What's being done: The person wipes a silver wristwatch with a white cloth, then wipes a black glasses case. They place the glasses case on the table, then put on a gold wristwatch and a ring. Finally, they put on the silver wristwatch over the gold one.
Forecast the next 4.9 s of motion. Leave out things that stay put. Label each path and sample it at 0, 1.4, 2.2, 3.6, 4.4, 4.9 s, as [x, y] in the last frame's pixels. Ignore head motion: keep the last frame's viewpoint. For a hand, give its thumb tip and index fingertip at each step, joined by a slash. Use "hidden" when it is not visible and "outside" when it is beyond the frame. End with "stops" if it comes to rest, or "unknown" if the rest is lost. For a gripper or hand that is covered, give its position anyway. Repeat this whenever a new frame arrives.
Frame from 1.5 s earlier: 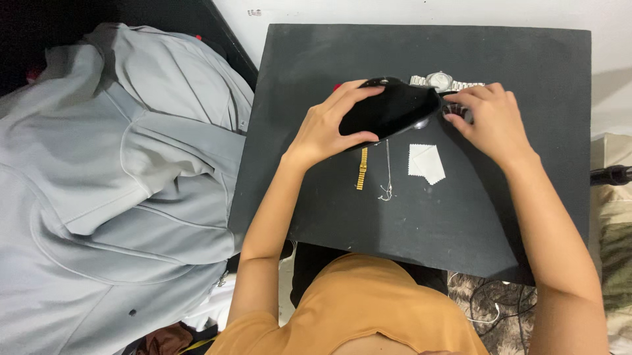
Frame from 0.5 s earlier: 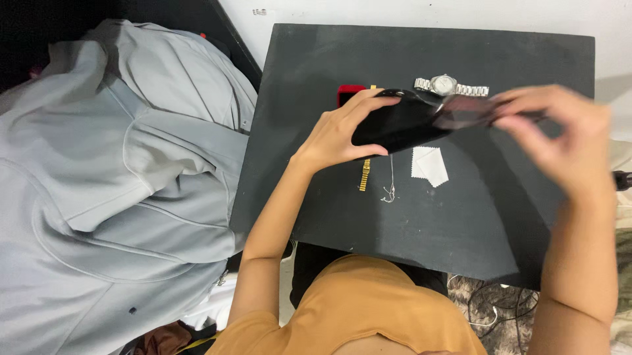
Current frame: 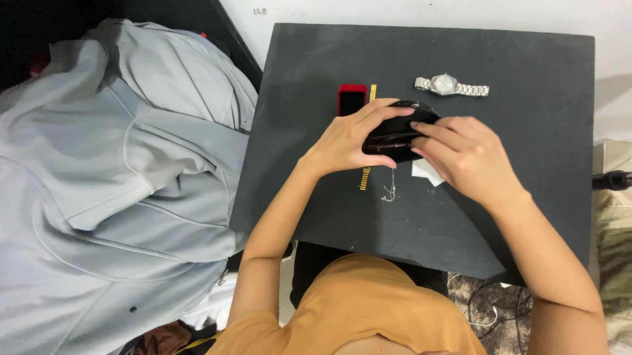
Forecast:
black glasses case: [399, 132] [408, 124] [416, 124] [410, 114] [409, 109] [407, 78]
dark sunglasses: [407, 137] [422, 132] hidden hidden hidden hidden
left hand: [396, 171]/[409, 108] [387, 147]/[391, 96] [386, 136]/[392, 99] [403, 128]/[404, 106] [400, 127]/[394, 78] [380, 97]/[349, 36]
right hand: [419, 152]/[420, 143] [433, 152]/[438, 125] [445, 126]/[441, 101] [423, 140]/[430, 105] [423, 151]/[431, 103] [443, 97]/[451, 62]

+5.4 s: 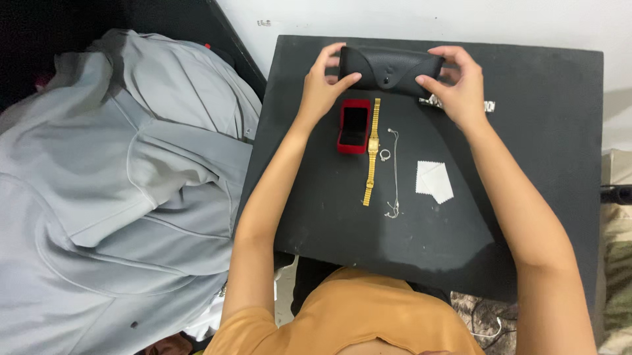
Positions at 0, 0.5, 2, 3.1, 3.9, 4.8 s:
black glasses case: [390, 72] [380, 76] [370, 75] stops
silver ring: [385, 155] [385, 155] [382, 156] [354, 142] stops
left hand: [358, 77]/[343, 44] [353, 85]/[336, 60] [356, 170]/[341, 109] [366, 161]/[345, 108] stops
right hand: [416, 79]/[429, 49] [400, 79]/[411, 52] [387, 163]/[390, 157] [360, 144]/[360, 140] [378, 162]/[360, 145] [370, 166]/[353, 150]

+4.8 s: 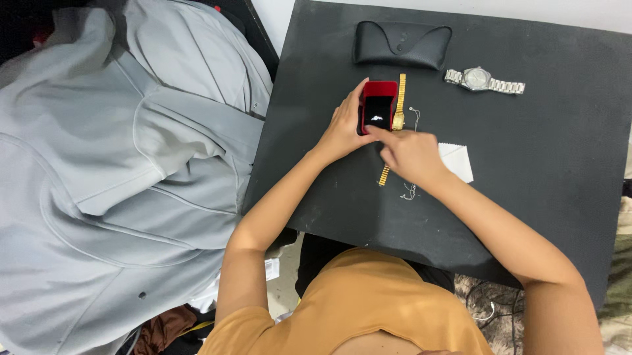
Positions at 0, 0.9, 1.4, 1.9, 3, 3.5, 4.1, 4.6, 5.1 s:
gold wristwatch: [398, 121] [398, 121] [398, 121] [398, 121] [391, 129] [398, 126] [406, 132] [436, 127] [513, 120]
left hand: [380, 138]/[364, 80] [369, 140]/[372, 103] [370, 146]/[368, 107] [369, 149]/[356, 106] [395, 172]/[387, 132] [402, 182]/[392, 141] [404, 182]/[395, 142] [403, 170]/[406, 133] [439, 109]/[448, 97]
right hand: [387, 147]/[371, 129] [394, 132]/[378, 111] [391, 136]/[382, 110] [397, 135]/[390, 109] [402, 125]/[402, 111] [392, 130]/[402, 109] [391, 130]/[411, 117] [412, 112]/[424, 118] [461, 88]/[460, 91]

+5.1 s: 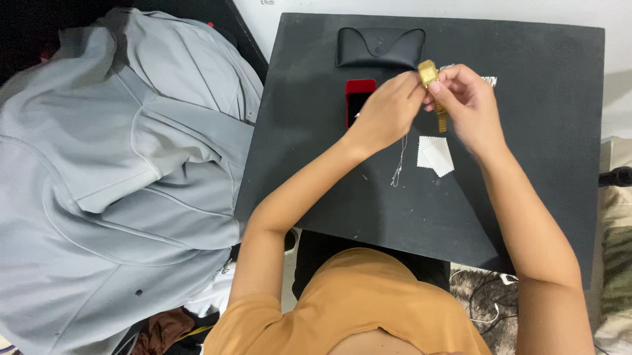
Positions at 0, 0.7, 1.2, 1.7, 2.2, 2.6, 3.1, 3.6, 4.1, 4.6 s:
gold wristwatch: [429, 74] [409, 110] [395, 121] [401, 121] [400, 116] [398, 106] [408, 108] [405, 107] [391, 93] [392, 93]
left hand: [417, 105]/[424, 93] [445, 62]/[466, 29] [457, 72]/[474, 51] [469, 85]/[472, 77] [463, 81]/[478, 73] [479, 91]/[487, 83] [527, 102]/[539, 102] [533, 81]/[549, 84] [492, 35]/[511, 33] [493, 37]/[511, 34]
right hand: [432, 83]/[432, 86] [422, 119]/[419, 115] [408, 131]/[402, 127] [412, 130]/[408, 127] [413, 129]/[409, 125] [410, 139]/[407, 129] [407, 140]/[405, 108] [406, 130]/[400, 122] [409, 129]/[407, 126] [411, 120]/[403, 123]

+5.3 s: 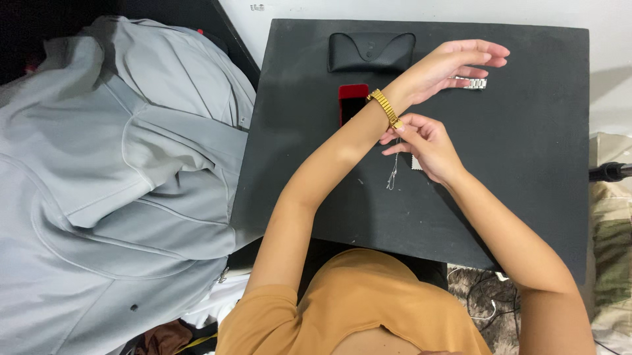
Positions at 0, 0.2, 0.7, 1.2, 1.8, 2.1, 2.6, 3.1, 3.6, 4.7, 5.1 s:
gold wristwatch: [384, 105] [384, 107] [394, 115] [400, 115] [401, 119] [400, 117] [402, 117] [401, 114] [404, 121] [410, 131] [405, 130]
left hand: [492, 55]/[509, 53] [491, 59]/[508, 56] [503, 62]/[525, 54] [505, 56]/[522, 47] [518, 47]/[534, 41] [515, 44]/[531, 37] [523, 43]/[539, 36] [522, 39]/[537, 33] [534, 44]/[549, 38] [556, 61]/[561, 34] [558, 52]/[561, 28]
right hand: [400, 125]/[387, 127] [398, 130]/[386, 131] [408, 139]/[399, 137] [418, 141]/[409, 141] [418, 141]/[412, 142] [420, 142]/[414, 144] [418, 139]/[413, 142] [418, 144]/[410, 138] [418, 146]/[413, 143] [421, 149]/[424, 136] [421, 150]/[423, 136]

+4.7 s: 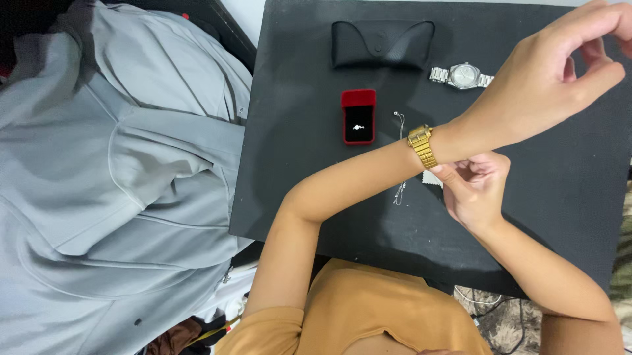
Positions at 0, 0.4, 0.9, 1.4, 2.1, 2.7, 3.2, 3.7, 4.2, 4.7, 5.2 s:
gold wristwatch: [422, 144] [416, 144] [417, 153] [415, 152] [404, 141] [410, 140] [410, 130] [414, 127] [419, 132] [422, 141] [423, 143]
left hand: [618, 73]/outside [623, 60]/outside outside outside outside/[612, 37] [609, 9]/[598, 33] outside/[585, 6] outside/[582, 3] outside/[600, 14] [622, 5]/[600, 42] outside/[599, 47]
right hand: [434, 166]/[438, 152] [433, 168]/[437, 152] [446, 182]/[449, 160] [434, 176]/[433, 146] [429, 167]/[433, 149] [419, 171]/[443, 166] [431, 152]/[449, 145] [437, 155]/[449, 155] [438, 159]/[451, 156] [437, 167]/[454, 162] [436, 169]/[454, 164]

